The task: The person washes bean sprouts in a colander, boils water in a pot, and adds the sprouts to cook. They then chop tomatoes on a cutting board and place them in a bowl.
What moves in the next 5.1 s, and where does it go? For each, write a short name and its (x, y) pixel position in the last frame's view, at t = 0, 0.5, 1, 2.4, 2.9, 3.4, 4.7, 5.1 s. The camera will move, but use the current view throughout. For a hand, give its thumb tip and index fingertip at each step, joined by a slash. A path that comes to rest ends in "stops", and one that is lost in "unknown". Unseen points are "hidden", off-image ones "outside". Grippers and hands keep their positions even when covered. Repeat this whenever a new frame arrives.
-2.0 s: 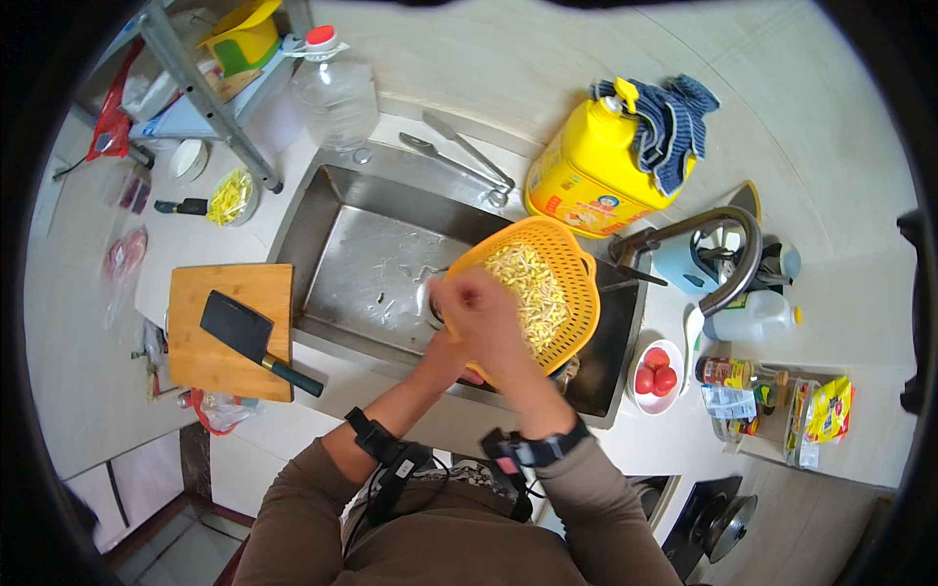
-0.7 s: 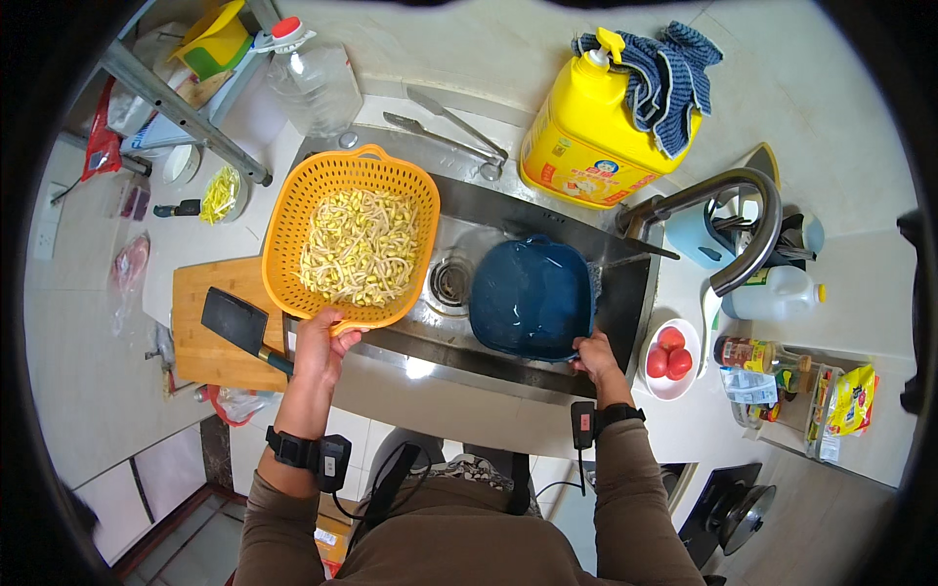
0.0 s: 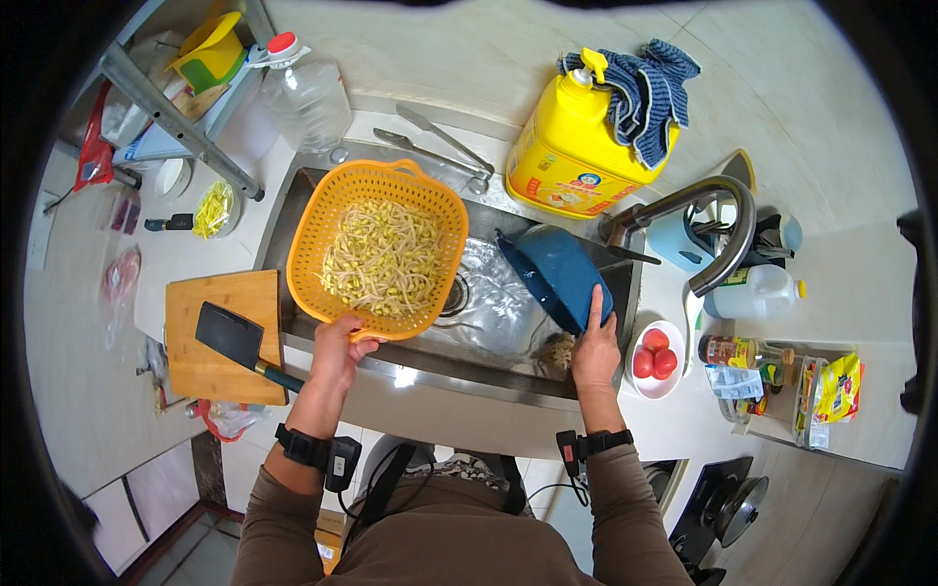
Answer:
orange plastic colander: (378, 251) (478, 281) (495, 296) (541, 317) stops
bean sprouts: (381, 258) (476, 289) (492, 306) (541, 323) (541, 323) (541, 323) (541, 323) hidden
dark blue plastic basin: (558, 277) (549, 315) (555, 340) stops
steel pot with black handles: hidden hidden hidden (746, 519) (748, 514) (748, 512) (710, 498) (622, 464)
glass lid with black knob: hidden hidden hidden (750, 517) (743, 509) (749, 510) (727, 546) (680, 460)
left hand: (357, 317)/(366, 310) (446, 323)/(450, 322) (466, 318)/(458, 316) (728, 483)/(724, 482) (726, 490)/(728, 486) (726, 490)/(727, 486) (627, 504)/(634, 468) (499, 507)/(495, 490)
right hand: (587, 336)/(602, 291) (555, 341)/(562, 341) (579, 403)/(579, 405) (718, 544)/(720, 539) (744, 506)/(747, 509) (750, 512)/(752, 515) (720, 553)/(732, 547) (678, 454)/(690, 443)

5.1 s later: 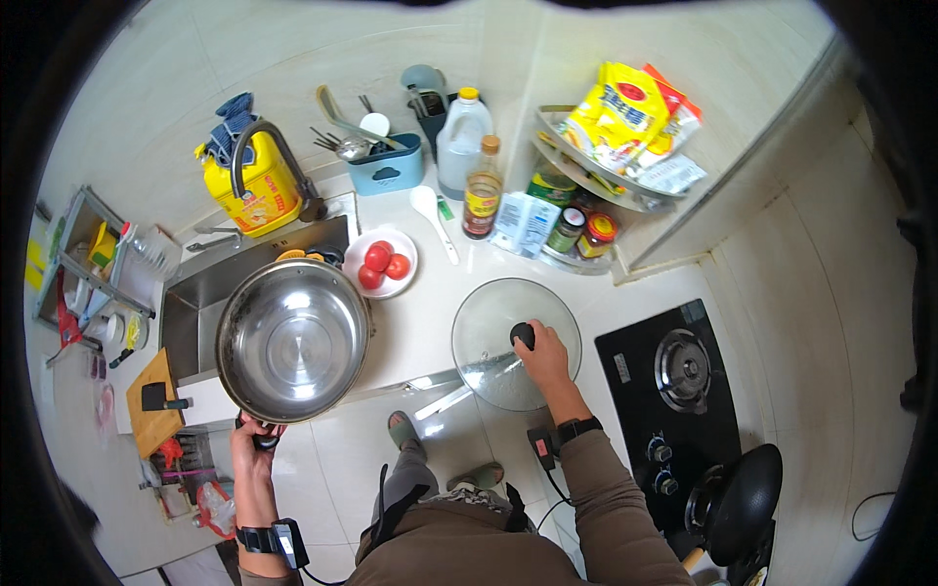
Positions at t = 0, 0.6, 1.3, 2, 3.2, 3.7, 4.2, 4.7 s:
steel pot with black handles: (293, 341) (250, 293) (244, 276) (250, 281) (253, 283) (250, 283) (247, 295) (249, 298)
glass lid with black knob: (516, 344) (502, 317) (485, 266) (485, 266) (485, 266) (485, 266) hidden hidden
dark faucet lever: hidden (307, 206) (322, 213) stops
left hand: (262, 431)/(251, 414) (234, 377)/(223, 371) (240, 365)/(229, 359) (248, 370)/(239, 364) (254, 364)/(252, 354) (251, 367)/(244, 361) (248, 375)/(249, 362) (250, 377)/(253, 366)
right hand: (518, 342)/(532, 323) (512, 319)/(527, 302) (335, 217)/(334, 211) (335, 220)/(341, 220) (324, 240)/(328, 248) (326, 234)/(330, 243) (331, 217)/(335, 216) (330, 217)/(336, 217)

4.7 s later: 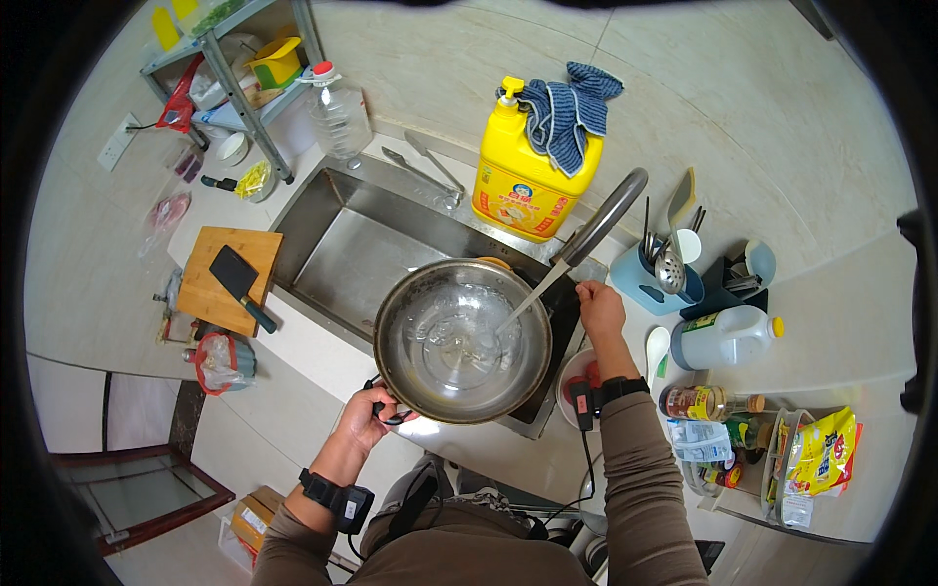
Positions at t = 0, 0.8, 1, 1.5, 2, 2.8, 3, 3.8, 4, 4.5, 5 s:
steel pot with black handles: (463, 341) (462, 342) (467, 347) (463, 347) (458, 344) (457, 348) (458, 349) (466, 342) (475, 342) (583, 420) outside
left hand: (391, 396)/(399, 384) (389, 398)/(399, 384) (392, 400)/(402, 387) (391, 401)/(399, 390) (389, 400)/(398, 384) (389, 402)/(398, 387) (389, 402)/(398, 387) (391, 397)/(405, 378) (393, 394)/(409, 374) (447, 409)/(467, 396) (630, 551)/(640, 544)
right hand: (579, 287)/(582, 288) (578, 287)/(581, 288) (579, 288)/(580, 289) (578, 287)/(581, 289) (579, 288)/(581, 290) (580, 288)/(584, 290) (578, 288)/(581, 289) (591, 281)/(599, 288) (603, 278)/(607, 289) (648, 528)/(630, 530) outside

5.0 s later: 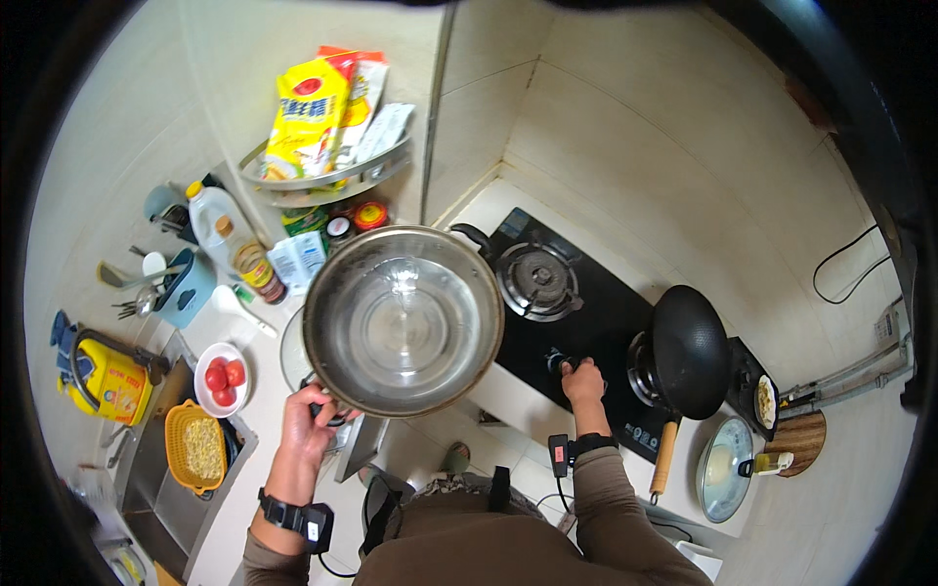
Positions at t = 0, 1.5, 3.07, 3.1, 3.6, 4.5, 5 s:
orange plastic colander: (196, 447) (196, 447) (196, 447) (196, 447) (219, 441) (244, 401) (469, 258)
bean sprouts: (202, 448) (202, 448) (202, 448) (202, 448) (228, 444) (255, 399) (468, 267)
steel pot with black handles: (403, 321) (556, 268) (571, 256) stops
left hand: (324, 396)/(337, 376) (495, 258)/(498, 259) (210, 475)/(216, 469) (205, 482)/(211, 476) (219, 475)/(222, 476) (212, 452)/(221, 447) (303, 367)/(316, 354)
right hand: (564, 364)/(577, 366) (566, 391)/(565, 393) (407, 403)/(409, 383) (387, 410)/(389, 390) (296, 453)/(302, 433) (301, 402)/(297, 396) (523, 327)/(514, 306)

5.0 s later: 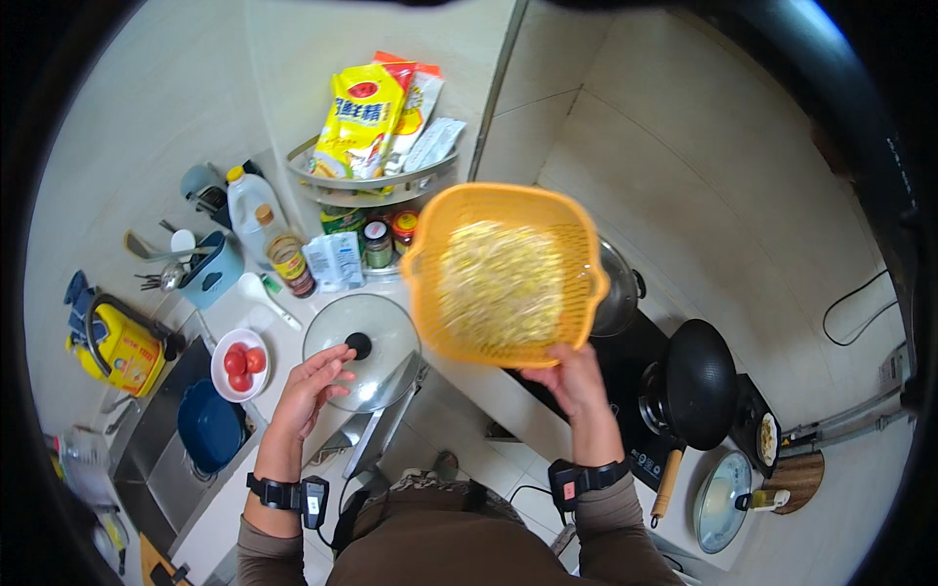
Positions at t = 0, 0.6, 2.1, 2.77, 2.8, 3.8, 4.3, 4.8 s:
orange plastic colander: (504, 275) (624, 257) (254, 338) (192, 435) (190, 436) (192, 435) (215, 432) (209, 432)
bean sprouts: (500, 284) (594, 288) (576, 288) stops
left hand: (334, 362)/(346, 351) (318, 365)/(327, 358) (245, 419)/(245, 398) (193, 493)/(193, 477) (190, 493)/(190, 478) (193, 479)/(196, 472) (210, 464)/(205, 461) (198, 463)/(196, 463)
right hand: (550, 345)/(542, 325) (644, 308)/(666, 269) (315, 352)/(307, 332) (238, 454)/(236, 454) (234, 454)/(232, 454) (203, 450)/(206, 445) (327, 347)/(325, 348) (612, 285)/(616, 272)

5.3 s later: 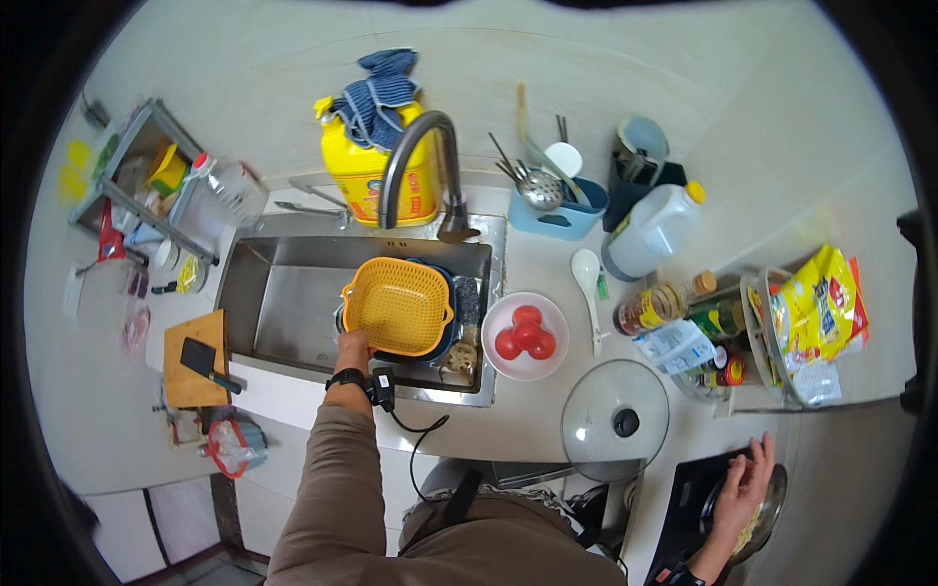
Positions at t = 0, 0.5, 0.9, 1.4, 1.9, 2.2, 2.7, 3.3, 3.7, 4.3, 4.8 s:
wire skimmer ladle: hidden hidden hidden hidden hidden (714, 379) (726, 585) (756, 574) (759, 544) (757, 536) (780, 532)
left hand: (360, 335)/(364, 333) (356, 305)/(349, 303) (351, 249)/(337, 240) (346, 195)/(328, 146) (426, 229)/(426, 133) (602, 348)/(614, 268) (697, 528)/(732, 541) (733, 457)/(732, 443) (731, 467)/(736, 462) stops
right hand: (744, 460)/(753, 443) (676, 388)/(675, 369) (695, 252)/(686, 223) outside outside (671, 412)/(662, 365) outside outside outside outside (730, 584)/(741, 579)

